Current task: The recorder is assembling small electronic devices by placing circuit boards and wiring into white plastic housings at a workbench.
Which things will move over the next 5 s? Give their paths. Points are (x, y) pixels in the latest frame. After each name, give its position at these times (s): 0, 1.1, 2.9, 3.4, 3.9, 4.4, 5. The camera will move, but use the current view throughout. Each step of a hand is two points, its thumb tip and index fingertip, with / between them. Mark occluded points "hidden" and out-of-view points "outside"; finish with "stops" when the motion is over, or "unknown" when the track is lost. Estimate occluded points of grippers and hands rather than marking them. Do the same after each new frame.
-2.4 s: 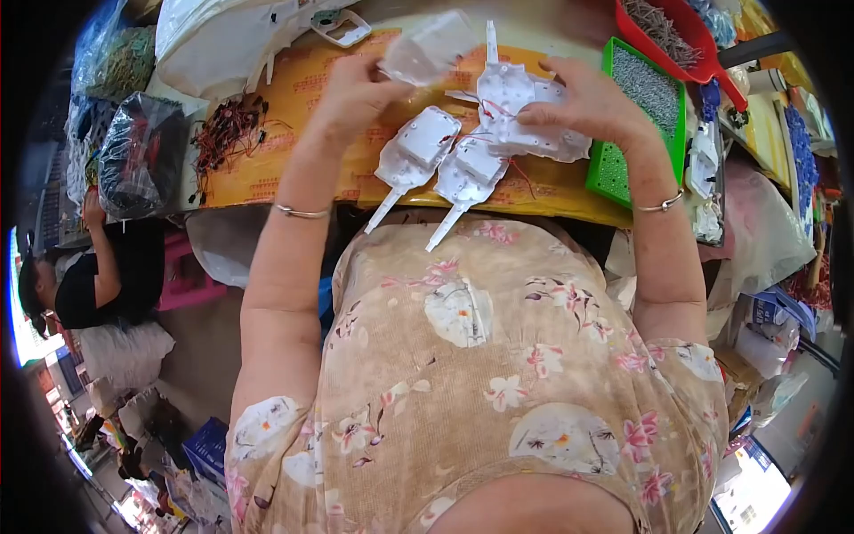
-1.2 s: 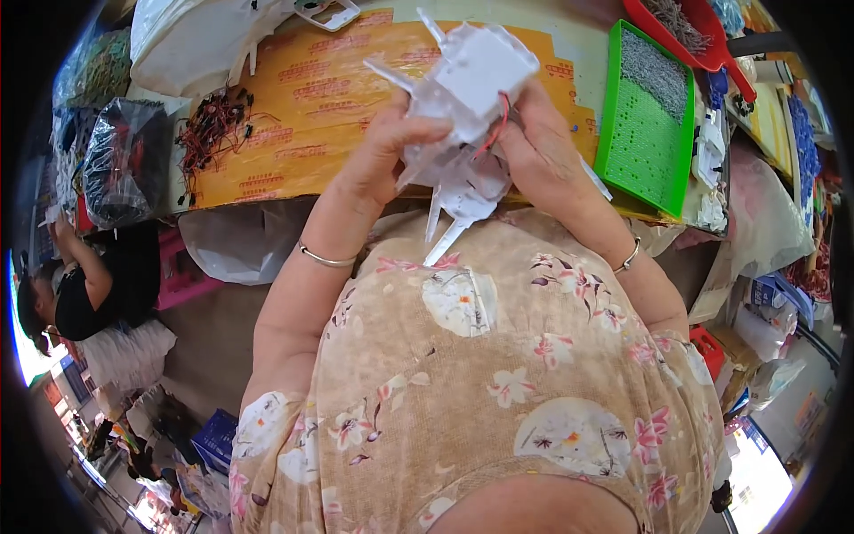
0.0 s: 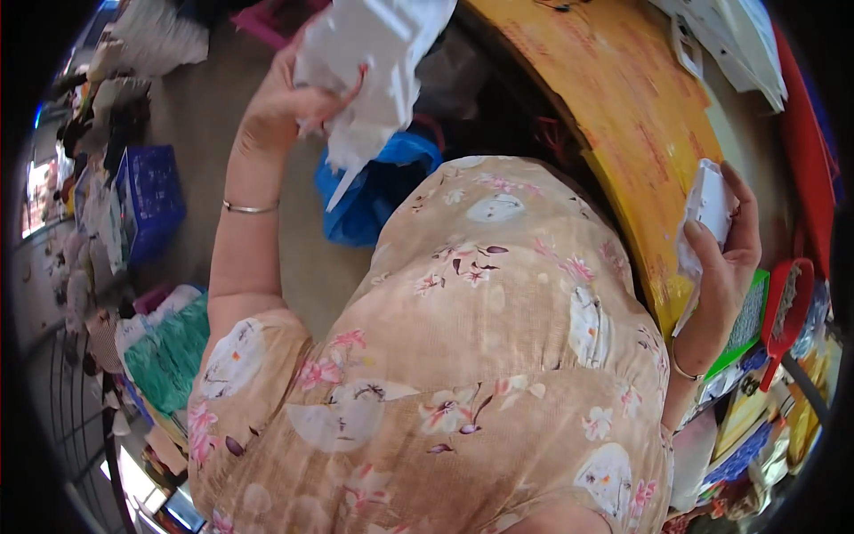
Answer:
bunch of white plastic housings: (371, 67) (347, 164) hidden hidden hidden hidden hidden
white plastic back housing: (706, 220) (493, 158) hidden hidden hidden hidden hidden
blue woven bag: (376, 194) (383, 160) (401, 146) (426, 142) stops
left hand: (326, 97)/(353, 26) (359, 95)/(359, 98) (487, 206)/(491, 209) (655, 66)/(657, 58) unknown
right hand: (696, 223)/(725, 164) (472, 168)/(454, 110) (505, 105)/(505, 75) (670, 202)/(664, 182) (749, 237)/(748, 222) unknown

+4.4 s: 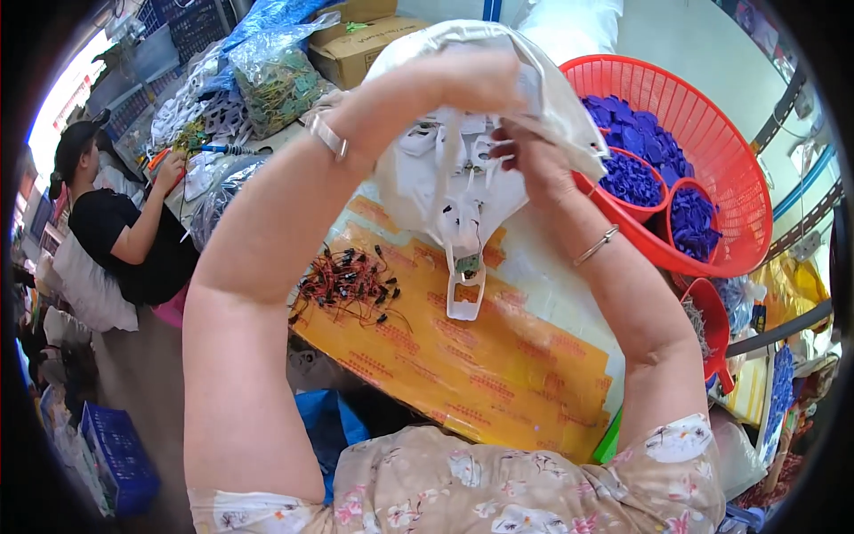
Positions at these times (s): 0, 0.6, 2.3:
white sack of housings: (467, 127) (461, 119) (474, 249)
left hand: (521, 113)/(511, 95) (482, 171)/(486, 166) outside
right hand: (504, 122)/(497, 121) (542, 98)/(511, 90) (560, 281)/(552, 270)

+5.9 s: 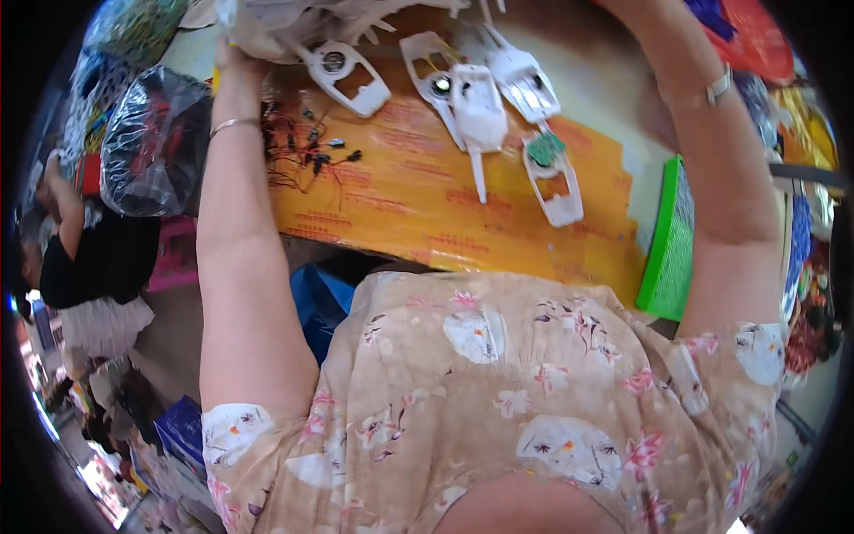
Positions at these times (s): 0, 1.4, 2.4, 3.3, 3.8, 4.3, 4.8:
white sack of housings: (314, 20) hidden hidden (280, 80) stops
white front housing with circuit board: (552, 176) (431, 218) (446, 234) (461, 169) (461, 178) (452, 165) (351, 188)
white plastic back housing: (476, 109) (504, 144) (534, 146) (507, 143) (520, 165) (520, 165) (538, 148)
left hand: (219, 28)/(246, 17) (437, 197)/(438, 156) (441, 171)/(468, 178) (453, 198)/(459, 167) (458, 201)/(459, 157) (455, 191)/(451, 183) (336, 183)/(331, 161)
right hand: outside (525, 158)/(520, 148) (539, 155)/(546, 152) (531, 161)/(522, 143) (479, 194)/(474, 184) (480, 198)/(482, 196) (496, 172)/(497, 152)

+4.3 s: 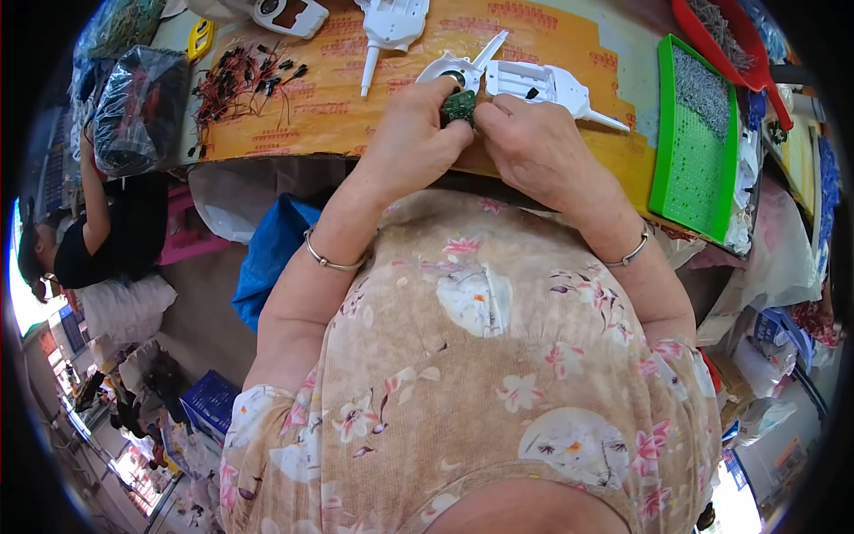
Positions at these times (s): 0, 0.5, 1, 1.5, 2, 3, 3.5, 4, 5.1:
white front housing with circuit board: (454, 83) (332, 117) (306, 112) (288, 121) stops
white plastic back housing: (540, 88) (563, 66) (568, 58) (574, 49) stops
white front housing with circuit board: outside outside outside (471, 45) (471, 46) (454, 113) (452, 119) (454, 118) (414, 94)
white plastic back housing: (394, 21) (394, 21) (413, 31) (546, 22) (558, 31) (517, 49) (517, 49) (517, 49) (519, 84)
left hand: (462, 119)/(458, 111) (325, 117)/(320, 94) (318, 93)/(289, 64) (481, 79)/(495, 26) (468, 108)/(497, 79) (436, 50)/(476, 56) (460, 70)/(468, 63) (470, 96)/(476, 82) (332, 96)/(322, 81)
right hand: (494, 129)/(496, 126) (511, 95)/(512, 72) (464, 35)/(451, 30) (614, 30)/(556, 4) (601, 28)/(558, 11) (504, 85)/(485, 50) (484, 95)/(480, 93) (499, 112)/(487, 110) (522, 102)/(509, 65)

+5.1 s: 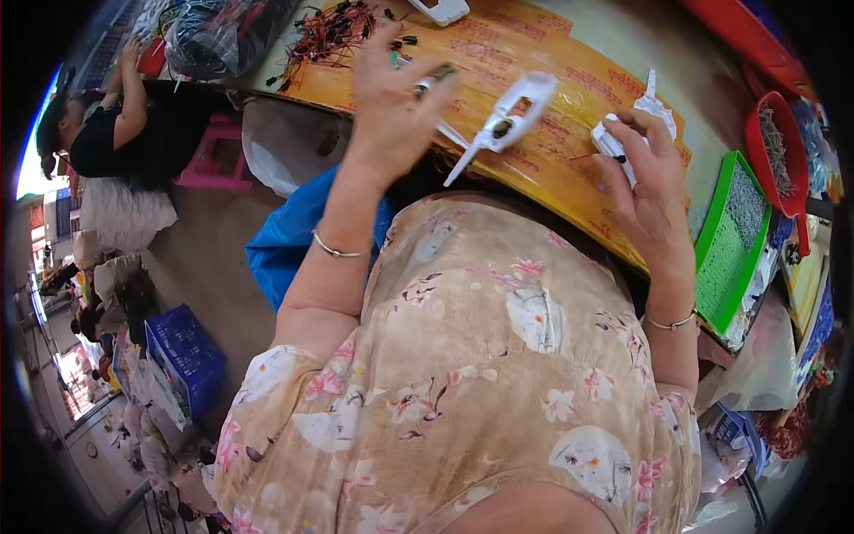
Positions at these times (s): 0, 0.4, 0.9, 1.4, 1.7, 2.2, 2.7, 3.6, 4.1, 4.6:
white front housing with circuit board: (424, 107) (424, 107) (476, 116) (258, 133) (269, 143) hidden hidden hidden hidden hidden
white front housing with circuit board: (515, 113) (484, 95) (511, 88) (293, 106) (275, 136) hidden hidden hidden hidden hidden
white plastic back housing: (617, 144) (638, 161) (646, 170) stops
left hand: (450, 85)/(444, 67) (417, 91)/(411, 74) (453, 107)/(455, 90) (241, 136)/(235, 120) (253, 147)/(251, 135) (437, 1)/outside outside outside outside (527, 122)/(543, 114)
right hand: (609, 158)/(611, 124) (581, 163)/(581, 136) (540, 145)/(534, 103) (508, 137)/(508, 74) (548, 134)/(544, 105) (536, 157)/(534, 148) (519, 170)/(520, 164) (506, 177)/(510, 172) (506, 174)/(510, 169) (541, 199)/(542, 188)

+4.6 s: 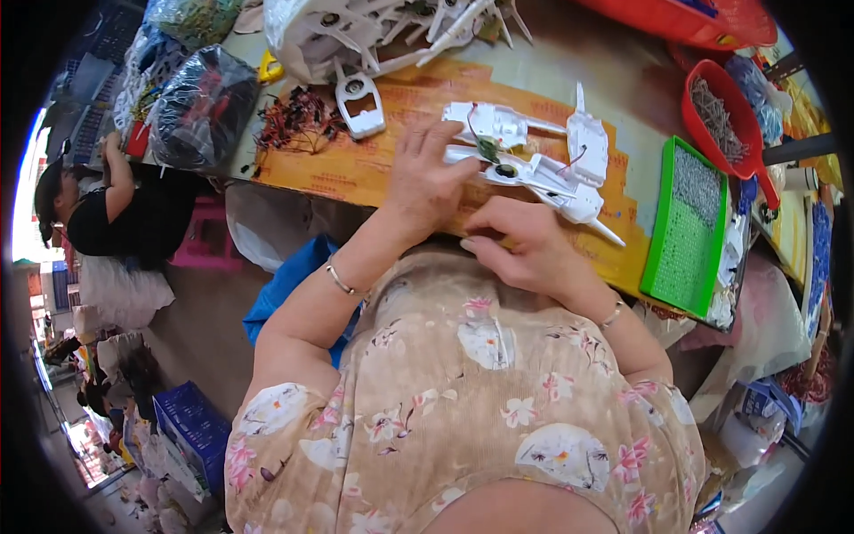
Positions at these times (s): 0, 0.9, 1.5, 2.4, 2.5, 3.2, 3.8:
white front housing with circuit board: (496, 167) (480, 229) (474, 209) (468, 209) (470, 211) (428, 196) (260, 224)
white plastic back housing: (487, 124) (477, 155) (477, 155) (477, 155) (477, 155) (487, 201) (491, 185)
left hand: (460, 173)/(471, 163) (462, 205)/(466, 192) (480, 210)/(478, 184) (462, 167)/(467, 148) (473, 173)/(473, 136) (476, 178)/(489, 165) (236, 183)/(244, 160)
right hand: (478, 238)/(477, 229) (501, 213)/(503, 194) (499, 193)/(490, 188) (486, 181)/(487, 168) (489, 182)/(493, 169) (493, 189)/(486, 182) (512, 157)/(511, 162)

